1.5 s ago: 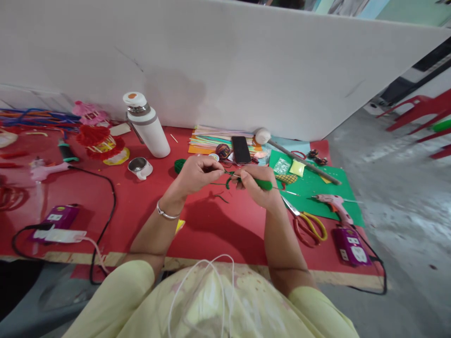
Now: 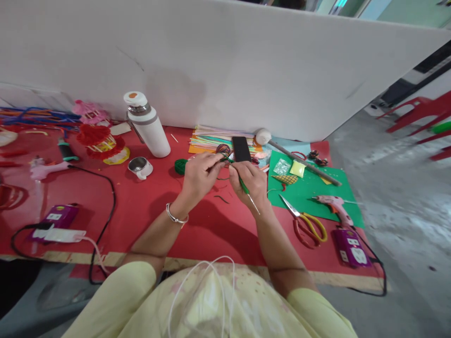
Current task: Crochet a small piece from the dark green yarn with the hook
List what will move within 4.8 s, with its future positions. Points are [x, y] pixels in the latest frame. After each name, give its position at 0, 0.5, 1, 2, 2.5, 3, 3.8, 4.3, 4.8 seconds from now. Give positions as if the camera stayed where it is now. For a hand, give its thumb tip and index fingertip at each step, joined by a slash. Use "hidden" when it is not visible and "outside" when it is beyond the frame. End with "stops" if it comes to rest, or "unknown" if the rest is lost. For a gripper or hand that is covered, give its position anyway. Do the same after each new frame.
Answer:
green-handled crochet hook: [244, 187] [242, 188] [242, 188] [248, 184] [261, 180] [251, 177] [250, 182] [240, 182] [250, 185]
dark green crocheted strip: [227, 164] [223, 166] [224, 167] [225, 171] [226, 180] [222, 177] [217, 186] [217, 176] [220, 184]
left hand: [224, 162]/[226, 159] [227, 160]/[224, 156] [225, 160]/[221, 155] [215, 170]/[218, 163] [216, 174]/[220, 170] [223, 167]/[222, 164] [226, 167]/[226, 157] [225, 166]/[223, 161] [223, 172]/[221, 167]
right hand: [230, 170]/[228, 168] [230, 172]/[226, 167] [229, 173]/[225, 167] [232, 182]/[227, 174] [243, 179]/[232, 184] [245, 162]/[234, 173] [241, 165]/[228, 175] [231, 178]/[225, 176] [232, 188]/[227, 173]

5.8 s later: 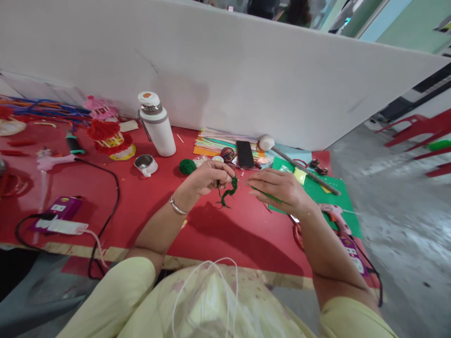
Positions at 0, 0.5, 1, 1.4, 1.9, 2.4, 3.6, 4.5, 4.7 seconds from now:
green-handled crochet hook: [270, 196] [260, 185] [263, 179] [265, 183] [249, 189] [245, 192] [255, 200] [248, 191] [254, 194]
left hand: [230, 180]/[232, 176] [236, 174]/[235, 170] [238, 173]/[236, 175] [246, 176]/[246, 163] [243, 172]/[242, 158] [241, 170]/[238, 156] [237, 180]/[241, 173] [242, 175]/[242, 164] [240, 177]/[241, 168]
right hand: [251, 195]/[243, 188] [250, 175]/[237, 179] [256, 166]/[247, 182] [260, 168]/[248, 183] [241, 182]/[235, 182] [238, 178]/[234, 178] [241, 195]/[237, 185] [233, 189]/[237, 178] [240, 192]/[241, 183]

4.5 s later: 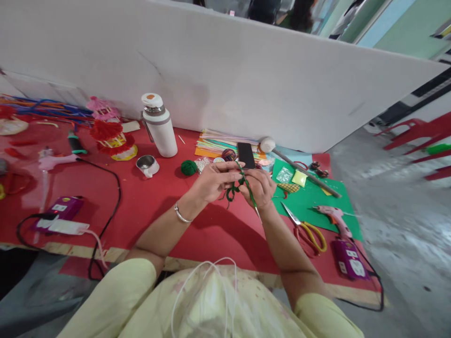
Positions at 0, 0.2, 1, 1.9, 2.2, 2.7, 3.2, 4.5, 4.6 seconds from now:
green-handled crochet hook: [250, 192] [256, 196] [281, 195] [260, 187] [254, 190] [254, 190] hidden [263, 180] [260, 183]
left hand: [245, 176]/[244, 166] [242, 179]/[243, 169] [238, 188]/[241, 183] [238, 170]/[237, 169] [240, 171]/[237, 168] [241, 172]/[238, 164] [242, 174]/[237, 165] [243, 178]/[241, 178] [238, 175]/[238, 177]
right hand: [235, 190]/[239, 179] [242, 194]/[243, 185] [258, 195]/[251, 194] [249, 172]/[240, 181] [246, 176]/[238, 180] [248, 180]/[239, 179] unknown

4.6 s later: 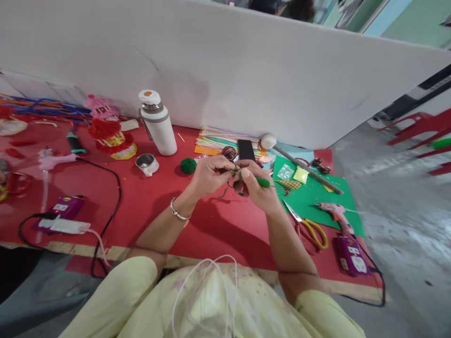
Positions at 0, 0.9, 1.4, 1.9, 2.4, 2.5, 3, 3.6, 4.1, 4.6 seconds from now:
green-handled crochet hook: [259, 180] [268, 180] [259, 171] [254, 169] [257, 171] stops
dark green crocheted strip: [238, 184] [236, 181] [227, 179] [230, 184] stops
left hand: [237, 172]/[238, 175] [239, 173]/[237, 144] [241, 168]/[238, 148] [233, 170]/[236, 156] [233, 171]/[236, 156] [233, 171]/[235, 157] [230, 169]/[233, 157] [230, 169]/[231, 166] [230, 170]/[230, 166] [231, 170]/[233, 159]
right hand: [243, 171]/[234, 180] [251, 164]/[241, 178] [258, 162]/[242, 173] [251, 159]/[246, 175] [251, 164]/[243, 177] [251, 164]/[242, 177] [251, 163]/[241, 176] stops

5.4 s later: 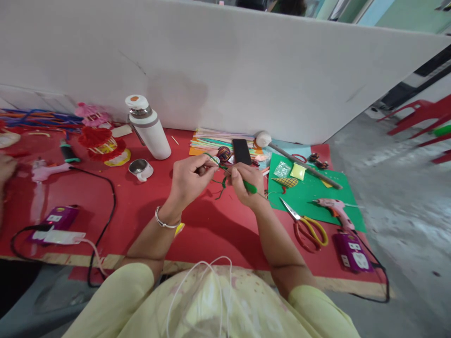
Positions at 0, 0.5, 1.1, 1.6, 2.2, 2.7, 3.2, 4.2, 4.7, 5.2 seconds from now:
green-handled crochet hook: [247, 185] [240, 186] [250, 177] [247, 184] [234, 189] [247, 187] [256, 195] [243, 188] [242, 190] [254, 191]
dark green crocheted strip: [225, 179] [216, 176] [221, 192] [218, 184] [220, 185] [219, 189] [215, 188] [219, 195] [219, 188] [214, 194]
left hand: [216, 168]/[219, 160] [217, 170]/[220, 158] [222, 178]/[226, 170] [225, 172]/[224, 159] [224, 168]/[225, 155] [219, 177]/[224, 165] [216, 180]/[221, 174] [224, 176]/[228, 167] [224, 177]/[221, 173] [222, 183]/[226, 177]
right hand: [234, 170]/[226, 179] [222, 182]/[219, 176] [242, 171]/[231, 183] [238, 171]/[226, 180] [224, 179]/[223, 176] [230, 192]/[224, 177] [234, 191]/[226, 185] [235, 193]/[229, 178] [227, 193]/[226, 177] [236, 192]/[234, 184]

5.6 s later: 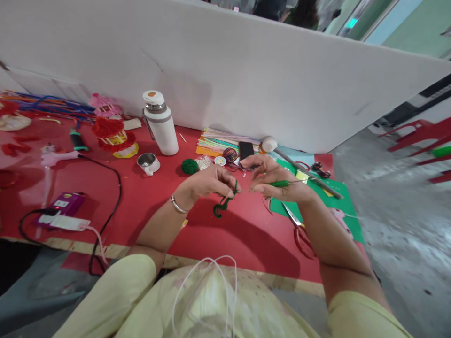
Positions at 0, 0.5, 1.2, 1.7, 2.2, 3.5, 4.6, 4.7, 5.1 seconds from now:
green-handled crochet hook: [278, 184] [278, 198] [279, 201] [282, 192] [265, 183] [256, 172] [261, 180] [263, 178] [265, 178]
dark green crocheted strip: [223, 205] [225, 200] [228, 200] [229, 203] [236, 182] [227, 176] [229, 192] [235, 181] [235, 181]
left hand: [234, 197]/[235, 192] [234, 189]/[237, 184] [241, 190]/[236, 189] [238, 196]/[234, 196] [240, 173]/[240, 176] [231, 167]/[230, 170] [237, 175]/[239, 183] [238, 173]/[239, 173] [239, 168]/[237, 158]
right hand: [255, 192]/[248, 193] [253, 196]/[248, 192] [256, 195]/[254, 193] [258, 196]/[252, 198] [255, 169]/[240, 172] [251, 157]/[235, 172] [247, 169]/[237, 184] [249, 167]/[239, 181] [252, 164]/[241, 180]

